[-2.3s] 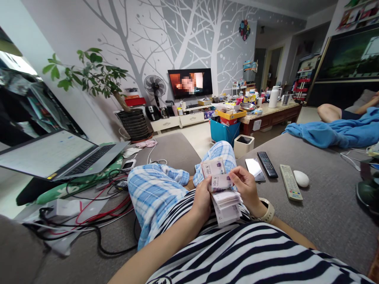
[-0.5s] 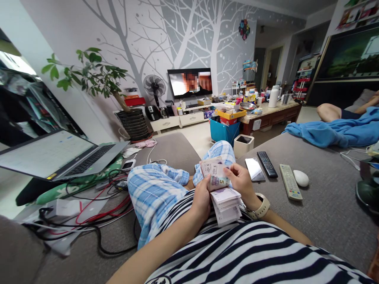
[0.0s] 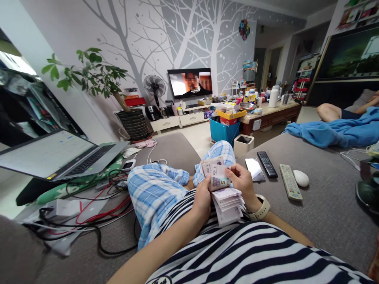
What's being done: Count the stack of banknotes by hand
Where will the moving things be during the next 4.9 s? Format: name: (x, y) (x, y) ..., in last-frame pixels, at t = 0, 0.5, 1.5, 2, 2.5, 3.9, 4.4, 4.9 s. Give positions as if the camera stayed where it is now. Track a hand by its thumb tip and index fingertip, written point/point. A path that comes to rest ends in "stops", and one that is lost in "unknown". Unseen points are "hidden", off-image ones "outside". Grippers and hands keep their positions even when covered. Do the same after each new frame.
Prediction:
right hand: (226, 170)/(228, 175) (229, 172)/(228, 173) (231, 172)/(231, 179) (233, 171)/(230, 178) (225, 169)/(229, 177) (230, 171)/(229, 179) (231, 172)/(230, 181) (234, 169)/(231, 181)

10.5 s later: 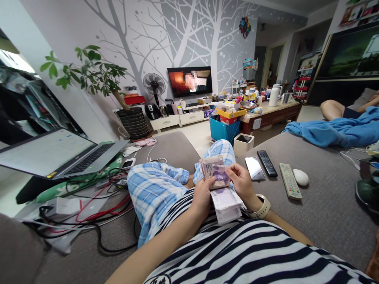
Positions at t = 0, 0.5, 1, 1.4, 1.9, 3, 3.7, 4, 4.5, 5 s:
left hand: (216, 177)/(217, 173) (211, 174)/(217, 173) stops

